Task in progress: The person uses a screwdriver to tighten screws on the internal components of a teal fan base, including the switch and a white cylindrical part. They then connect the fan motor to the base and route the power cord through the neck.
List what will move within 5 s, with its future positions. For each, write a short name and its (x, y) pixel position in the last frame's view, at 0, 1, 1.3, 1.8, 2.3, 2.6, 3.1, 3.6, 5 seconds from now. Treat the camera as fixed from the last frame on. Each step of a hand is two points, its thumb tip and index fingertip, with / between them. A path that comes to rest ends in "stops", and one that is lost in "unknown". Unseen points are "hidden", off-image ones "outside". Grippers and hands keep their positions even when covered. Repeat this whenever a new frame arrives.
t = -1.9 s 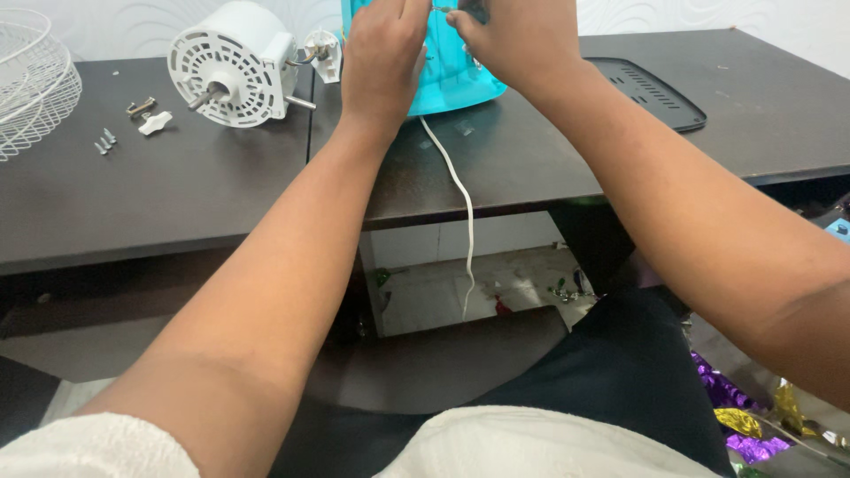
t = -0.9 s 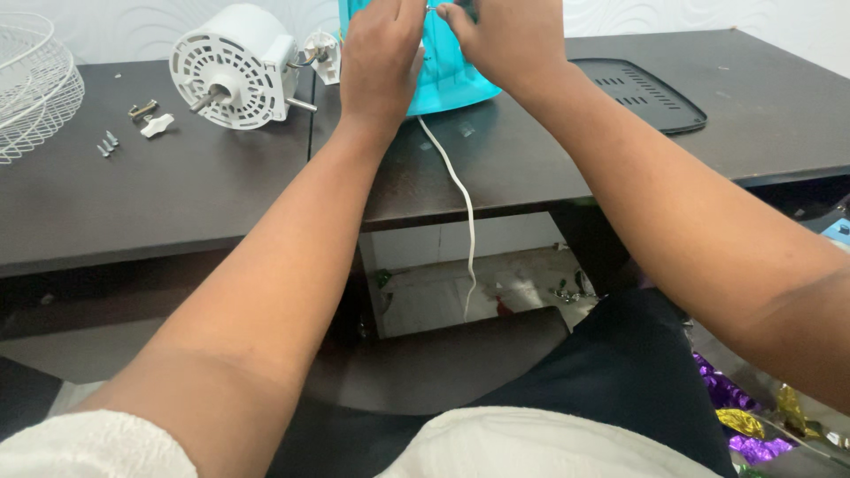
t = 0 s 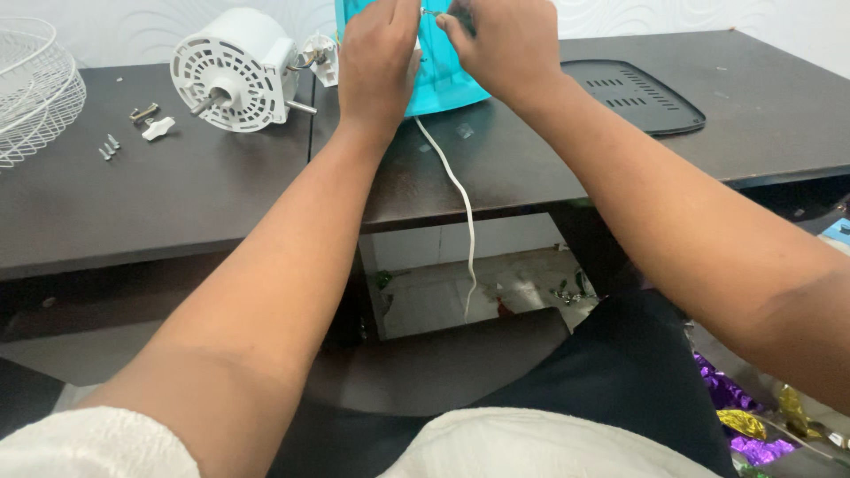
green screwdriver: (457, 16) (455, 34) (461, 27) (460, 26) (458, 20) (455, 12) (451, 11) (453, 19) (455, 7)
left hand: (413, 51)/(415, 13) (373, 4)/outside (357, 15)/outside (349, 8)/outside (352, 8)/outside (353, 10)/(339, 2) stops
right hand: (442, 19)/(459, 11) (448, 43)/(454, 29) (452, 33)/(454, 16) (453, 32)/(454, 17) (454, 33)/(447, 14) (459, 24)/(454, 7) (439, 5)/(453, 7) outside/(453, 29) (445, 7)/(448, 5)

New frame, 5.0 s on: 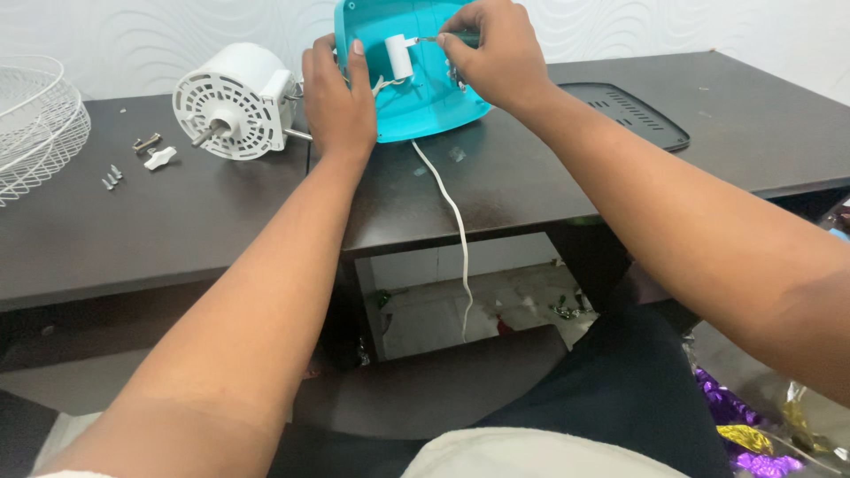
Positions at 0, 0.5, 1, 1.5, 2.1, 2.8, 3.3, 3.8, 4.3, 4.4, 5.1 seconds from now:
right hand: (444, 40)/(447, 38) (445, 40)/(451, 46) (448, 39)/(447, 59) (450, 61)/(451, 47) (453, 35)/(448, 56) (448, 48)/(456, 41) (452, 41)/(447, 61) (450, 57)/(460, 46) (457, 49)/(461, 36) (458, 49)/(458, 35) (445, 40)/(459, 31)

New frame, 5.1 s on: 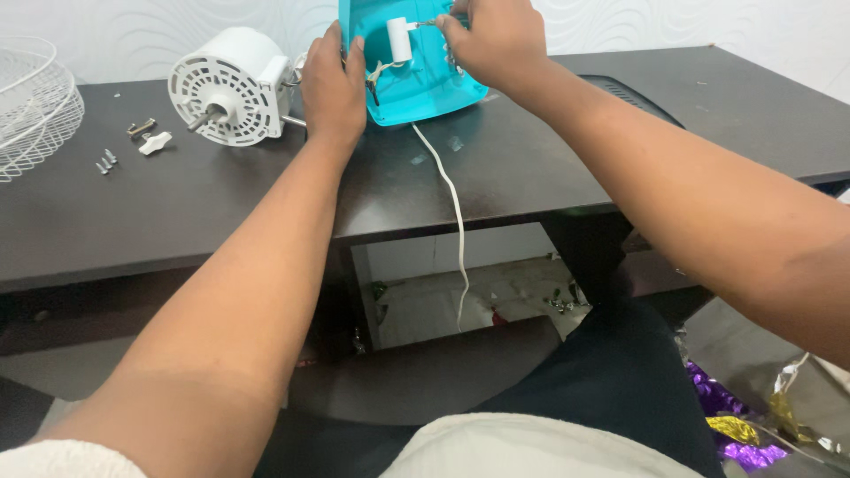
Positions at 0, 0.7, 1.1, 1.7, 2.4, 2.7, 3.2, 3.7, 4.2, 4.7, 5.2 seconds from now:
green screwdriver: (452, 21) (447, 25) (448, 30) (471, 31) (462, 34) (460, 39) (463, 54) (466, 47) (461, 51) (464, 40) (457, 25)
right hand: (441, 25)/(456, 17) (448, 16)/(449, 29) (457, 20)/(453, 43) (465, 27)/(472, 35) (461, 27)/(465, 45) (459, 32)/(465, 50) (455, 55)/(460, 61) (469, 52)/(467, 37) (468, 54)/(462, 45) (470, 42)/(464, 30) (458, 16)/(463, 22)

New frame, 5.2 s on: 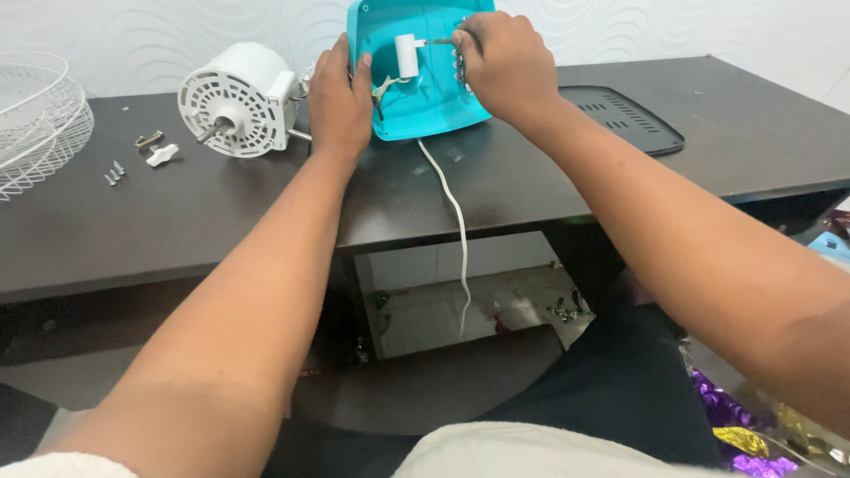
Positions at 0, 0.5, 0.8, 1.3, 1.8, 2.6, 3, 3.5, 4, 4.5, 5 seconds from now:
green screwdriver: (458, 41) (453, 43) (456, 47) (471, 63) (470, 62) (463, 69) (465, 62) (462, 64) (477, 68) (466, 55) (468, 54)
left hand: (366, 57)/(347, 32) (364, 58)/(344, 33) (365, 56)/(344, 33) (371, 53)/(355, 33) (372, 54)/(359, 35) (369, 56)/(354, 33) (367, 56)/(355, 35) (370, 59)/(355, 36) (364, 53)/(356, 36) (368, 50)/(361, 48) (365, 48)/(358, 45)
right hand: (459, 33)/(465, 38) (459, 26)/(465, 59) (462, 32)/(457, 63) (473, 64)/(467, 52) (476, 71)/(469, 53) (460, 71)/(460, 60) (473, 77)/(463, 56) (458, 64)/(457, 55) (464, 64)/(470, 50) (457, 55)/(459, 44) (459, 52)/(460, 43)

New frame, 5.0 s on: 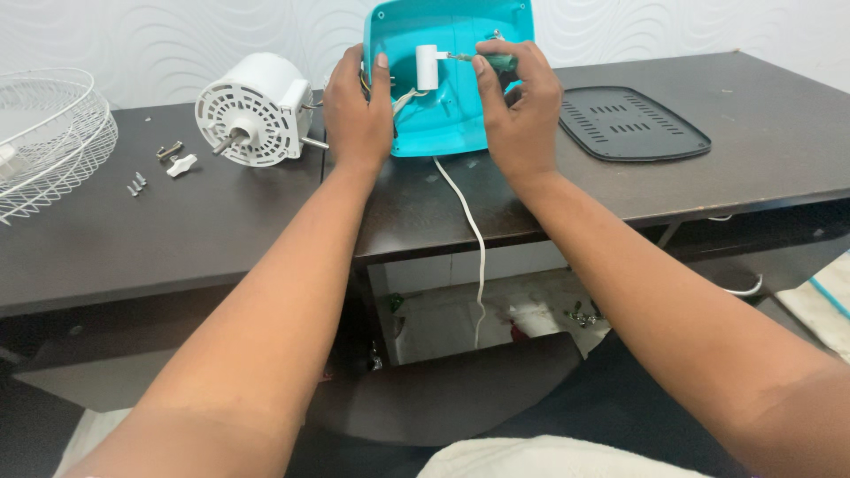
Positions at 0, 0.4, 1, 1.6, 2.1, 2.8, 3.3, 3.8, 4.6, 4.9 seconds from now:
green screwdriver: (486, 61) (486, 61) (485, 70) (482, 61) (482, 61) (474, 77) (444, 54) (454, 69) (544, 90) (553, 88)
left hand: (379, 57)/(371, 53) (379, 56)/(371, 55) (380, 61)/(374, 56) (382, 64)/(378, 51) (382, 66)/(377, 49) (381, 60)/(370, 48) (384, 64)/(373, 53) (384, 61)/(371, 51) (349, 61)/(328, 44) (361, 62)/(341, 31)
right hand: (477, 60)/(478, 51) (478, 58)/(479, 51) (475, 72)/(480, 60) (476, 66)/(482, 72) (472, 65)/(476, 65) (466, 73)/(469, 74) (419, 97)/(429, 39) (429, 110)/(435, 40) (519, 95)/(531, 89) (525, 103)/(534, 103)

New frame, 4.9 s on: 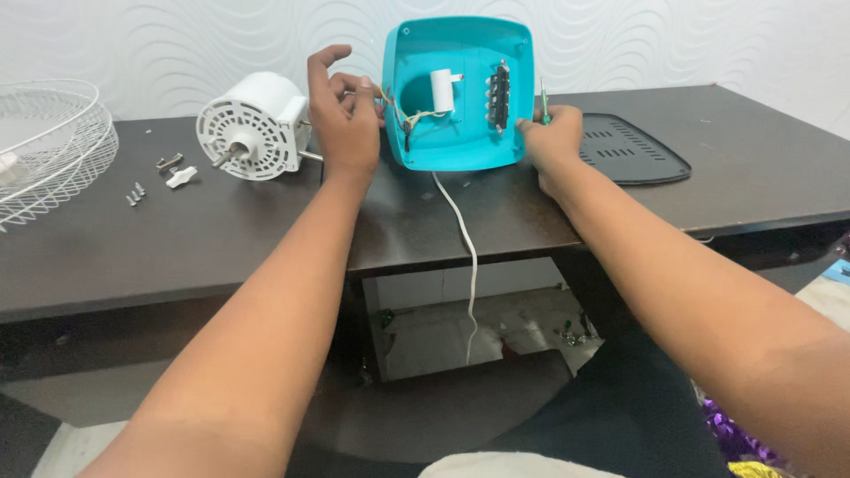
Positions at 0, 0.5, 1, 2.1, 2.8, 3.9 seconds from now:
teal fan base: (460, 94) (474, 88) (490, 79) (492, 74) (472, 77) (471, 86)
green screwdriver: (545, 109) (550, 112) (571, 101) (574, 107) (578, 106) (633, 75)
black slotted cover plate: (615, 149) (615, 149) (615, 149) (615, 149) (615, 149) (616, 111)
left hand: (363, 80)/(345, 50) (385, 91)/(381, 43) (353, 64)/(325, 38) (435, 108)/(404, 67) (426, 127)/(396, 75) (435, 125)/(408, 108)
right hand: (517, 122)/(526, 122) (529, 128)/(537, 120) (548, 112)/(560, 106) (548, 120)/(558, 106) (549, 122)/(559, 123) (624, 82)/(645, 83)

